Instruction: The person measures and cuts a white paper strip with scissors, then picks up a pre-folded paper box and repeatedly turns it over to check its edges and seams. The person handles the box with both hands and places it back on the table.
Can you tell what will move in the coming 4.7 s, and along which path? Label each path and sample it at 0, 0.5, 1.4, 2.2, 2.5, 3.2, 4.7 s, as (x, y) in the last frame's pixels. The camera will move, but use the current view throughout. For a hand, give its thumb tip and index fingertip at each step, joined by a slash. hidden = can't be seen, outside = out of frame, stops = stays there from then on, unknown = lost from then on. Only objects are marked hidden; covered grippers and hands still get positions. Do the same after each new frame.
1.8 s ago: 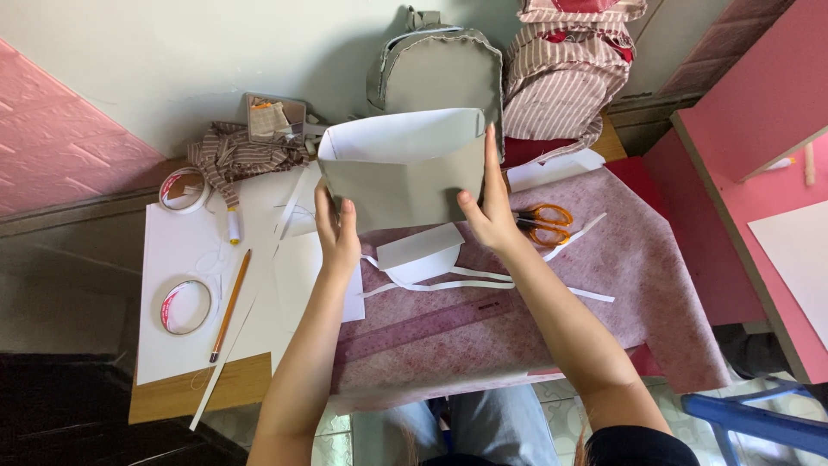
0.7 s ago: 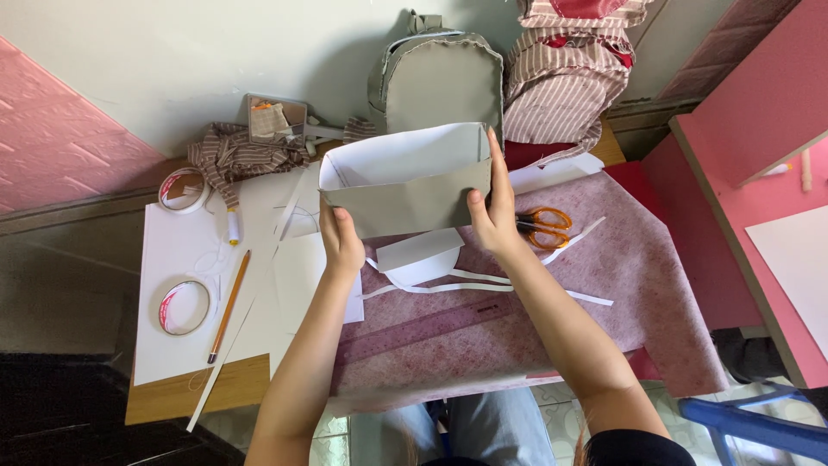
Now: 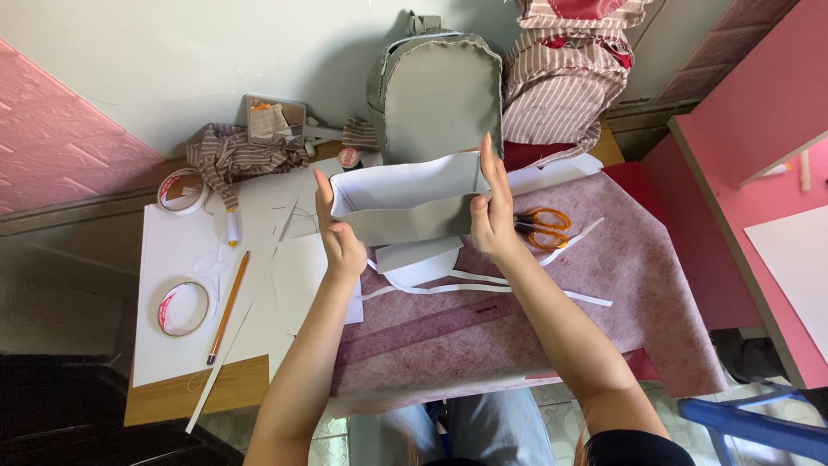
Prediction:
gray folded paper box with white interior: (406, 201) (405, 197) (410, 198) (411, 200) (412, 200) (426, 189) (430, 213)
left hand: (329, 231)/(313, 173) (337, 244)/(307, 190) (339, 254)/(311, 196) (338, 254)/(316, 191) (337, 254)/(315, 191) (343, 230)/(334, 173) (347, 213)/(342, 166)
right hand: (483, 200)/(490, 141) (484, 194)/(487, 134) (505, 193)/(479, 138) (502, 194)/(481, 134) (503, 195)/(481, 135) (523, 201)/(508, 134) (522, 237)/(519, 162)

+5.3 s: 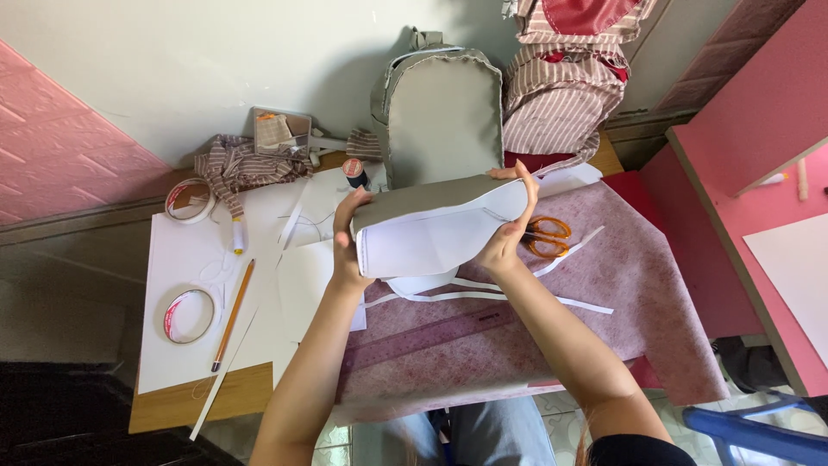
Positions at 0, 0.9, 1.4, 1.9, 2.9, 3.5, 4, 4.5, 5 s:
gray folded paper box with white interior: (436, 227) (407, 223) (420, 220) (413, 214) (406, 201) (410, 201) (396, 183) (373, 166) (344, 223)
left hand: (346, 239)/(363, 195) (331, 277)/(297, 223) (339, 271)/(317, 209) (376, 219)/(340, 187) (359, 205)/(327, 193) (353, 200)/(330, 192) (370, 205)/(307, 179) (331, 193)/(330, 177) (285, 196)/(329, 176)
right hand: (524, 235)/(523, 165) (495, 249)/(474, 165) (479, 243)/(471, 171) (455, 251)/(473, 174) (479, 186)/(472, 145) (500, 190)/(470, 141) (434, 206)/(453, 162) (447, 208)/(438, 172) (427, 200)/(399, 190)

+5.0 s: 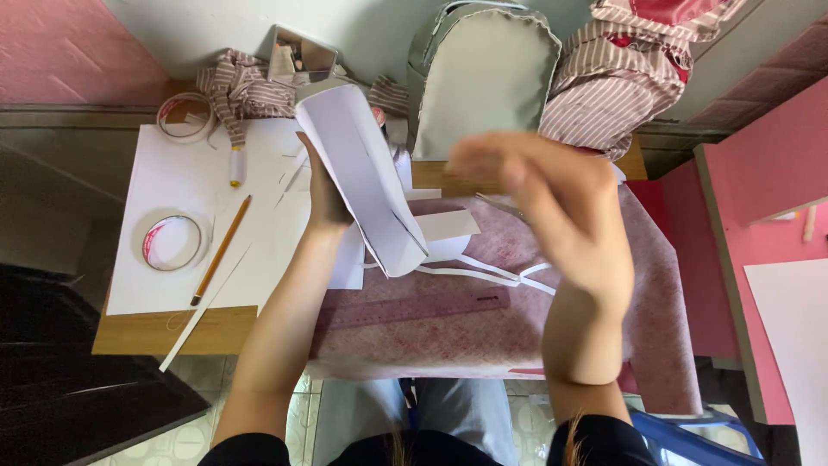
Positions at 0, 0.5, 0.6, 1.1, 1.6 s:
gray folded paper box with white interior: (360, 176) (374, 195) (372, 195) (383, 197) (410, 213)
left hand: (304, 133)/(352, 121) (297, 151)/(363, 138) (297, 152)/(360, 144) (310, 149)/(362, 133) (356, 142)/(404, 145)
right hand: (508, 168)/(463, 150) (414, 230)/(454, 219) (409, 216)/(446, 219) (439, 186)/(462, 208) (439, 159)/(447, 116)

